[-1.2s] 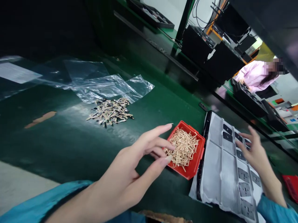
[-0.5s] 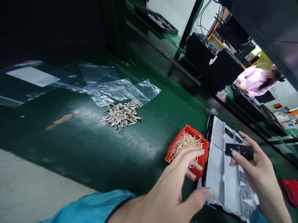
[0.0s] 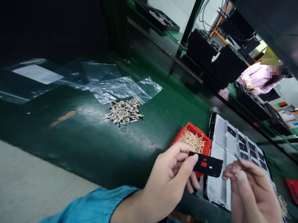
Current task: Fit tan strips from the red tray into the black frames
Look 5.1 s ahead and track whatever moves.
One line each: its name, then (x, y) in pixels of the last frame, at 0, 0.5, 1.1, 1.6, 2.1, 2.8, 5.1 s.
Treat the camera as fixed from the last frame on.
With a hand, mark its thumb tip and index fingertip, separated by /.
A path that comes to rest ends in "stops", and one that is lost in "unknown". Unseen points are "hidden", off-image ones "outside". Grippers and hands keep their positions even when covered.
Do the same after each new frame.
black plastic frame: (206, 165) (206, 168) (205, 170) (206, 175) (204, 169) (203, 178) (212, 195)
left hand: (201, 155)/(197, 161) (199, 166)/(210, 167) (198, 173)/(214, 170) (200, 168)/(208, 177) (195, 158)/(200, 168) (199, 164)/(201, 177) (204, 179)/(210, 191)
right hand: (232, 174)/(236, 164) (214, 174)/(215, 176) (214, 171)/(215, 174) (210, 176)/(210, 177) (214, 178)/(234, 163) (213, 180)/(212, 174) unknown

